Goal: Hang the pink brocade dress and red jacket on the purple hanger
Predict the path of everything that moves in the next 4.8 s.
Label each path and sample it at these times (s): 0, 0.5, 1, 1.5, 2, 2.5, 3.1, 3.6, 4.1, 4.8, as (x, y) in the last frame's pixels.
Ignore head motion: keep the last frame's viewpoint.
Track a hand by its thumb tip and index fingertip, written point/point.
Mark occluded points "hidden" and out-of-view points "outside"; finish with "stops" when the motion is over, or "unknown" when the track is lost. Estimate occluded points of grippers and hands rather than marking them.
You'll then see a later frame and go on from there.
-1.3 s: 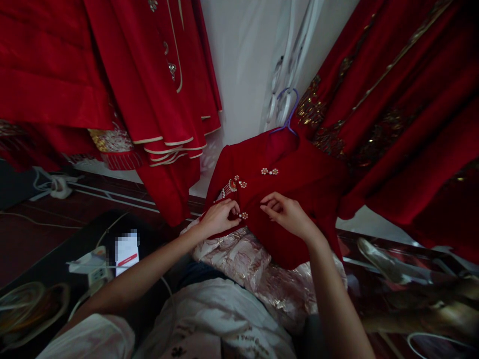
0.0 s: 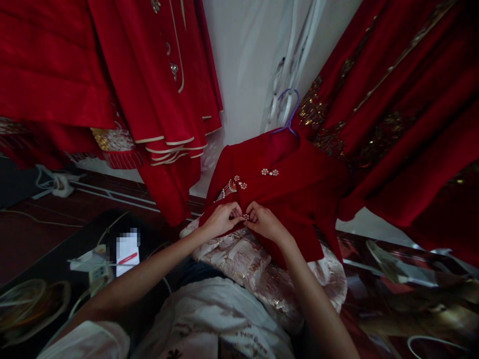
red jacket with floral clasps: (269, 189) (270, 190) (271, 190) (274, 195) (270, 196) (285, 152) (217, 207) stops
pink brocade dress: (260, 269) (260, 269) (260, 269) (260, 269) (260, 269) (260, 269) (270, 242) (270, 240) (271, 246) (272, 251)
left hand: (244, 219)/(242, 217) (238, 187)/(243, 183) (248, 184)/(249, 185) (274, 175)/(274, 173) (259, 165)/(266, 147) (231, 144)/(230, 140) (229, 137)/(230, 154) (228, 143)/(227, 154) (236, 158)/(237, 162) (278, 196)/(274, 195)
right hand: (247, 223)/(247, 215) (252, 222)/(253, 215) (251, 222)/(253, 216) (262, 241)/(262, 226) (269, 163)/(273, 156) (322, 153)/(330, 151) (359, 155)/(342, 172) (348, 173)/(350, 174) (345, 187)/(344, 189) (354, 190)/(353, 192)

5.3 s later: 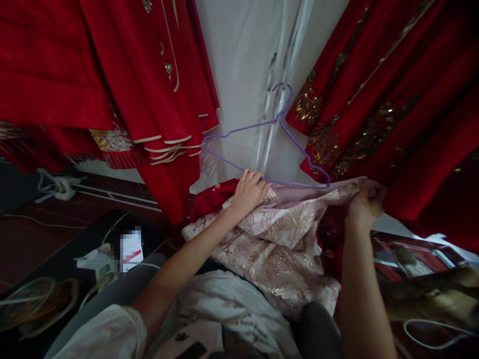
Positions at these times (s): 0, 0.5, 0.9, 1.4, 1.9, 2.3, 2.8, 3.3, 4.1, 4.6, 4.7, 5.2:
red jacket with floral clasps: (213, 199) (213, 199) (213, 199) (213, 199) (213, 199) (213, 199) (213, 199) (206, 199) (204, 175) (233, 182) (236, 157) (231, 176)
pink brocade dress: (273, 244) (272, 244) (269, 241) (266, 235) (266, 237) (266, 234) (267, 234) (267, 234) (268, 236) (273, 239) stops
purple hanger: (277, 130) (285, 128) (286, 127) (286, 126) (286, 124) (286, 127) (284, 125) (283, 127) (284, 126) (287, 123) (287, 123) (283, 123)
left hand: (272, 186)/(265, 186) (296, 192)/(289, 194) (252, 166)/(254, 172) (206, 157)/(209, 164) (233, 134)/(227, 147) (205, 150)/(201, 164) (232, 134)/(223, 147) (215, 171)/(215, 172) (220, 133)/(220, 140) (281, 128)/(269, 138) (279, 148)/(267, 154) (253, 157)/(250, 152)
right hand: (366, 184)/(366, 182) (335, 150)/(334, 147) unknown

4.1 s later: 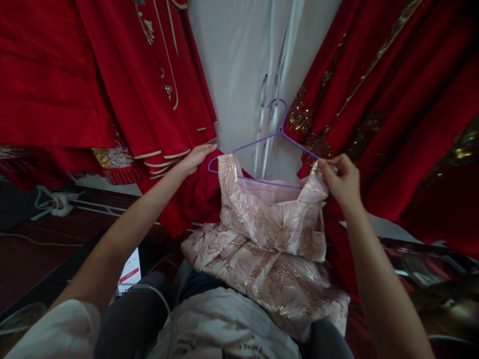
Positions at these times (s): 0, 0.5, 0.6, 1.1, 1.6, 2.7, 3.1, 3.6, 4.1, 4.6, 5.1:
red jacket with floral clasps: (204, 189) (231, 197) (234, 172) (231, 189) (233, 188) (259, 164) (267, 165) (277, 166) (269, 165) stops
left hand: (219, 147)/(218, 153) (275, 143)/(266, 152) (276, 161)/(264, 167) (251, 169)/(248, 164) (250, 165)/(244, 167) stops
right hand: (322, 163)/(326, 167) (323, 164)/(325, 167) (321, 165)/(323, 167) (300, 145)/(294, 168) (288, 143)/(278, 157) (326, 151)/(321, 149) (384, 158)/(382, 150) (402, 150)/(385, 156) (332, 168)/(330, 149) (331, 140)/(335, 146) (329, 168)/(328, 160)

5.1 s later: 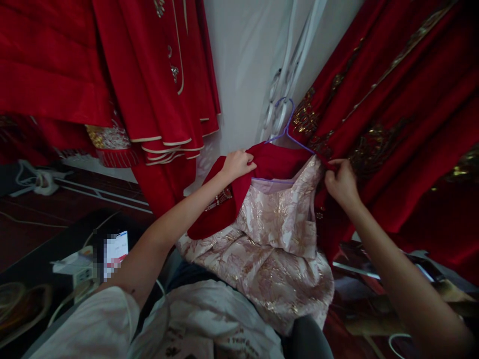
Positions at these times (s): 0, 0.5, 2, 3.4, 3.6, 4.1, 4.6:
red jacket with floral clasps: (269, 164) (268, 162) (277, 191) (275, 196) stops
left hand: (253, 163)/(248, 166) (248, 160)/(244, 163) (250, 164)/(244, 167) (265, 173)/(266, 169) (264, 172)/(265, 168) (266, 173)/(268, 170) (268, 171)/(272, 171)
right hand: (330, 172)/(329, 164) (289, 173)/(288, 167) (282, 219)/(281, 206) (276, 177)/(278, 167) (275, 176)/(277, 168) stops

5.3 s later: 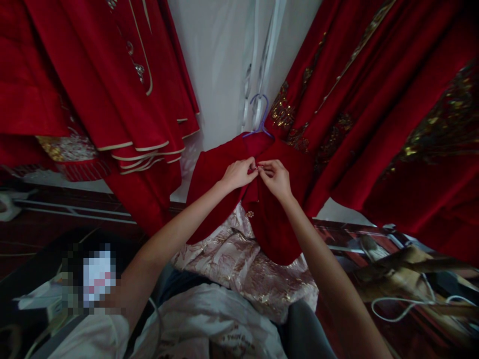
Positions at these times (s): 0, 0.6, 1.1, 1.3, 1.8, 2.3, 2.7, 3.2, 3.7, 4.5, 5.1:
red jacket with floral clasps: (259, 196) (260, 198) (261, 197) (260, 197) (258, 197) (257, 194) (257, 185) (255, 186) (254, 185) (248, 184) (250, 182)
left hand: (257, 172)/(255, 170) (258, 173)/(255, 172) (256, 174)/(255, 172) (255, 174)/(255, 173) (255, 173)/(256, 172) (249, 192)/(250, 188) (230, 181)/(243, 185) (241, 198)/(244, 202) (222, 192)/(217, 183) (220, 182)/(218, 184) (226, 187)/(222, 182)
right hand: (260, 170)/(258, 165) (262, 169)/(262, 165) (259, 171)/(261, 166) (259, 170)/(260, 165) (257, 175)/(259, 165) (264, 194)/(269, 190) (251, 197)/(250, 187) (242, 197)/(248, 193) (245, 199)/(247, 193) (230, 186)/(228, 182) (229, 185)/(226, 181)

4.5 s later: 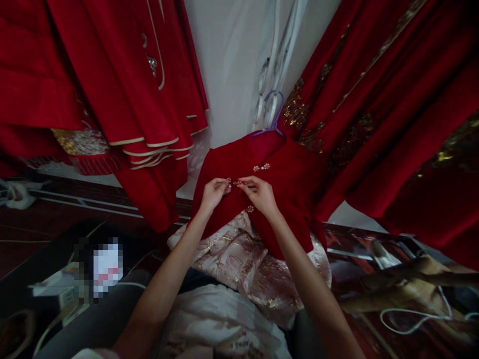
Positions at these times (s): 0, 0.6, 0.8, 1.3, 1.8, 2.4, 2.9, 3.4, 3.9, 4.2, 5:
left hand: (230, 181)/(228, 183) (236, 186)/(232, 181) (236, 187)/(232, 182) (233, 187)/(233, 183) (229, 214)/(223, 204) (230, 208)/(226, 202) (237, 221)/(233, 216) (243, 222)/(241, 215) (241, 221)/(240, 215) stops
right hand: (241, 185)/(239, 180) (240, 184)/(236, 180) (241, 184)/(237, 180) (240, 184)/(235, 179) (259, 203)/(254, 201) (258, 217)/(258, 211) (244, 224)/(241, 216) (247, 215)/(244, 211) stops

